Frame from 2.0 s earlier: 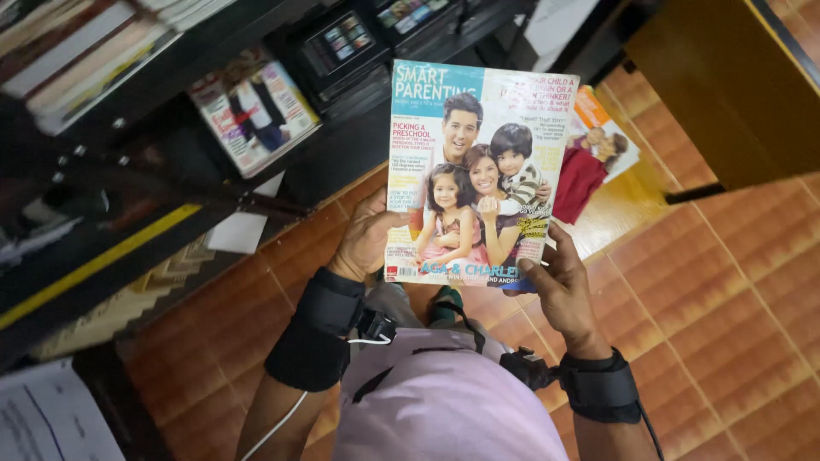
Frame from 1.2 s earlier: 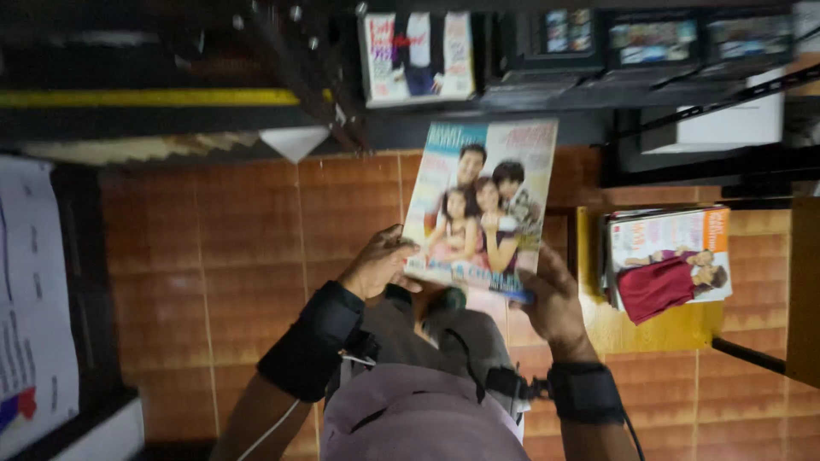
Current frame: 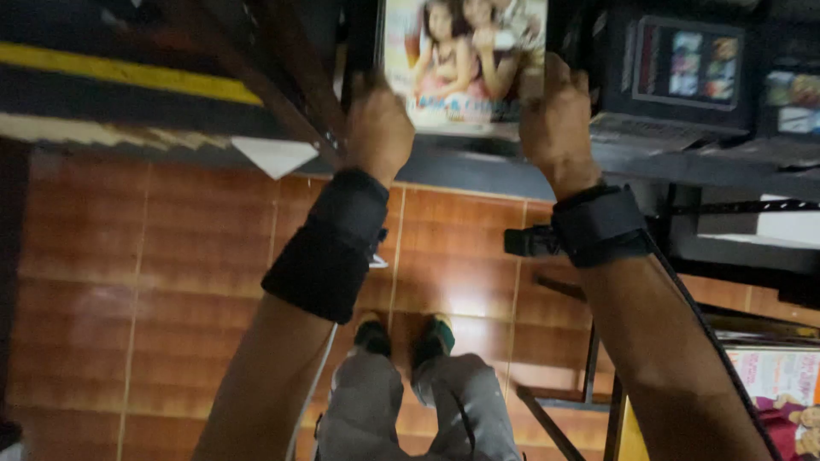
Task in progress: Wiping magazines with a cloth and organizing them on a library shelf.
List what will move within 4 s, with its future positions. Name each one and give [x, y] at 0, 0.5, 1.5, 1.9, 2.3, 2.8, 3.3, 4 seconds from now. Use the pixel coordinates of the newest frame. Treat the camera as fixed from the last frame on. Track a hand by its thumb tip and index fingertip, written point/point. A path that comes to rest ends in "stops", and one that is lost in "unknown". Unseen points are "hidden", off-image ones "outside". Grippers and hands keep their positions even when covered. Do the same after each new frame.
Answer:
Smart Parenting magazine with teal title and family cover: [464, 45] [451, 47] [392, 133] stops
Smart Parenting magazine with orange title and mother and child cover: [775, 391] [775, 391] [775, 391] [775, 391] [775, 391] [775, 391] [781, 366] [779, 370]
red cloth: [784, 433] [784, 433] [784, 433] [784, 433] [784, 433] [794, 409] stops
left hand: [398, 99]/[393, 92] [374, 109]/[369, 100] [439, 431]/[424, 429] [519, 383]/[506, 364] [673, 352]/[662, 327] [767, 353]/[781, 310] [778, 348]/[756, 317] [774, 331]/[764, 327]
right hand: [542, 98]/[545, 49] [500, 126]/[512, 80] outside outside [813, 452]/outside [782, 408]/outside stops

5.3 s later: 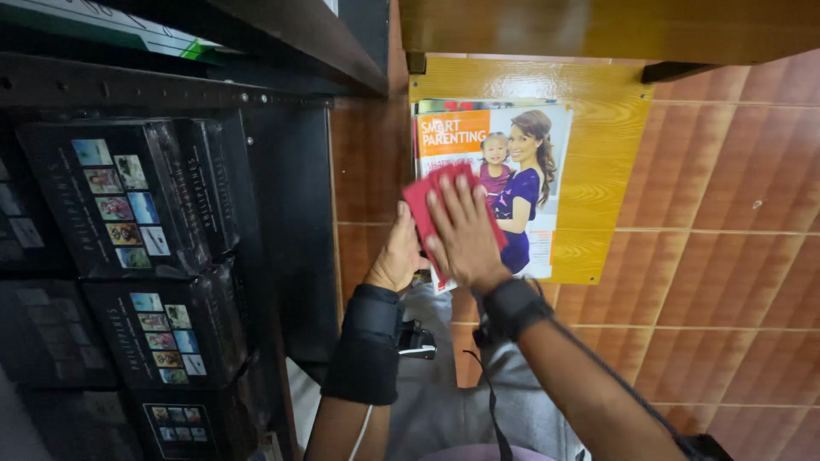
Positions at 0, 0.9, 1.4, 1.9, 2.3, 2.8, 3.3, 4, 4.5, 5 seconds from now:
Smart Parenting magazine with orange title and mother and child cover: [489, 195] [474, 194] [482, 194] [476, 197] [489, 204] [561, 222] [486, 233] [442, 234] [441, 218] [438, 222]
red cloth: [451, 218] [520, 153] [458, 243] [527, 227] [546, 244] [620, 291] [500, 353] [532, 276] [485, 239] [451, 175]
left hand: [403, 207]/[437, 203] [431, 230]/[433, 202] [395, 207]/[426, 200] [424, 243]/[421, 205] [437, 251]/[437, 214] [487, 256]/[478, 231] [479, 275]/[486, 257] [409, 256]/[407, 238] [410, 244]/[407, 227] [408, 246]/[410, 227]
right hand: [428, 236]/[434, 191] [478, 162]/[505, 116] [429, 269]/[434, 223] [492, 238]/[523, 200] [541, 244]/[564, 223] [619, 296]/[630, 274] [496, 360]/[508, 315] [535, 283]/[546, 251] [477, 260]/[486, 223] [430, 196]/[449, 147]

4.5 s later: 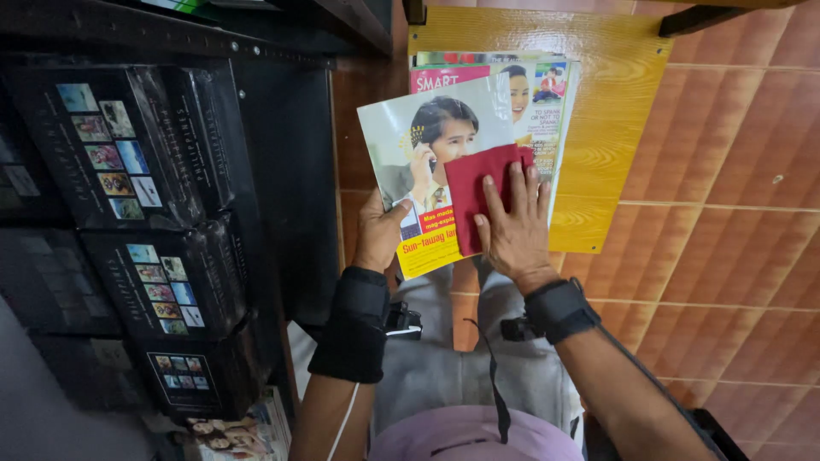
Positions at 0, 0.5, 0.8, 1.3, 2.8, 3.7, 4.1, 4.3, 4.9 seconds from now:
Smart Parenting magazine with orange title and mother and child cover: [442, 174] [439, 179] [440, 173] [434, 181] outside outside outside outside outside
red cloth: [487, 196] [444, 118] [408, 206] [507, 226] hidden hidden hidden hidden hidden
left hand: [410, 201]/[407, 184] [408, 203]/[410, 184] [364, 181]/[403, 170] [389, 197]/[399, 184] outside outside outside outside outside
right hand: [478, 217]/[489, 178] [430, 148]/[453, 95] [397, 236]/[400, 187] [482, 236]/[501, 197] outside/[699, 437] outside outside outside outside

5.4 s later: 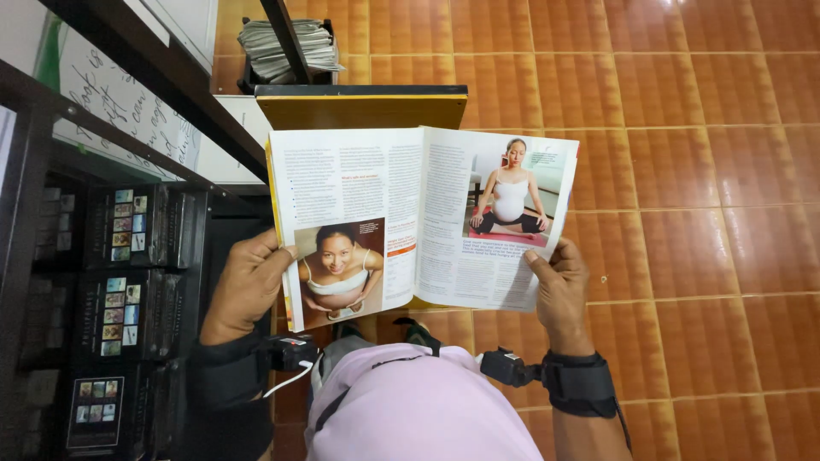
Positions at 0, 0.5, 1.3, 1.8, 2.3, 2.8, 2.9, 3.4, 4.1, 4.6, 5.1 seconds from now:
Smart Parenting magazine with orange title and mother and child cover: [420, 220] [426, 217] [420, 225] [420, 228] [421, 206] [431, 199] [431, 196] [436, 200] [479, 214] [476, 219] [472, 217]
left hand: [296, 246]/[313, 235] [299, 245]/[314, 233] [297, 255]/[315, 239] [303, 258]/[321, 246] [302, 252]/[317, 235] [304, 252]/[318, 236] [305, 252]/[317, 236] [313, 250]/[325, 234] [432, 261]/[427, 207] [403, 239]/[401, 217] [400, 241]/[398, 218]
right hand: [529, 252]/[536, 241] [539, 252]/[547, 238] [544, 236]/[557, 214] [546, 236]/[556, 211] [546, 237]/[561, 221] [547, 236]/[559, 226] [547, 238]/[559, 227] [549, 237]/[568, 203] [534, 235]/[540, 223] [525, 250]/[534, 222] [519, 248]/[532, 217]

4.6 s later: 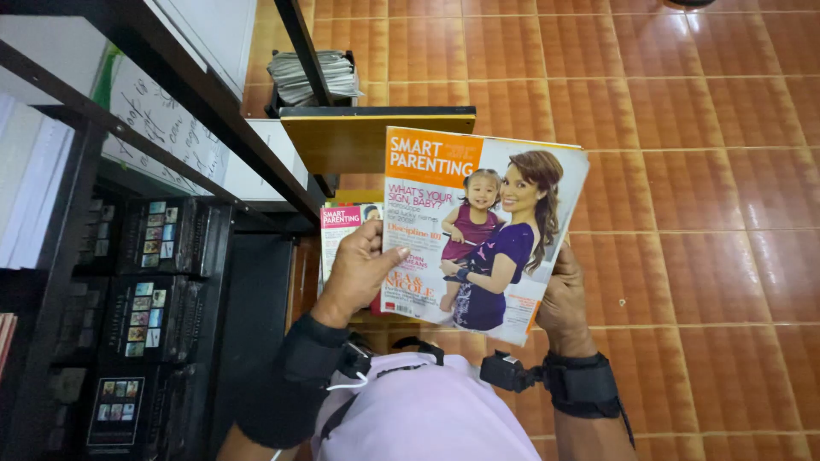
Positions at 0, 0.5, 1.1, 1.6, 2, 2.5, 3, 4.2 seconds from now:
Smart Parenting magazine with orange title and mother and child cover: [477, 233] [473, 230] [475, 233] [458, 226] [466, 223] [452, 212] [451, 213] [464, 250]
left hand: [406, 251]/[406, 230] [404, 252]/[402, 230] [405, 254]/[402, 233] [500, 277]/[440, 192] [420, 257]/[433, 259] [378, 290]/[396, 284] [386, 290]/[415, 284] [399, 279]/[404, 261]
right hand: [526, 264]/[533, 237] [520, 262]/[531, 232] [520, 264]/[528, 234] [494, 264]/[490, 238] [546, 259]/[558, 230] [552, 253]/[567, 227] [552, 252]/[566, 228] [538, 261]/[518, 248]

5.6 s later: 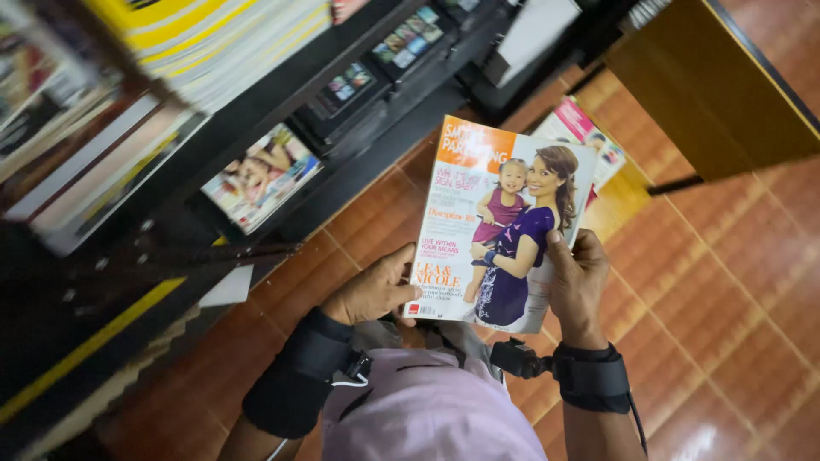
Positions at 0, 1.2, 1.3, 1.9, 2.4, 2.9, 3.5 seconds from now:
Smart Parenting magazine with orange title and mother and child cover: [497, 223] [416, 200] [391, 206] [325, 208] [221, 97] [159, 21] [126, 7]
left hand: [421, 292]/[439, 256] [377, 293]/[377, 248] [357, 301]/[352, 256] [303, 282]/[299, 254] [211, 191]/[198, 158] [145, 100]/[135, 71] [110, 72]/[80, 46]
right hand: [554, 233]/[554, 237] [494, 260]/[480, 230] [472, 263]/[456, 238] [401, 257]/[394, 244] [316, 141]/[306, 132] [248, 61]/[241, 50] [219, 52]/outside

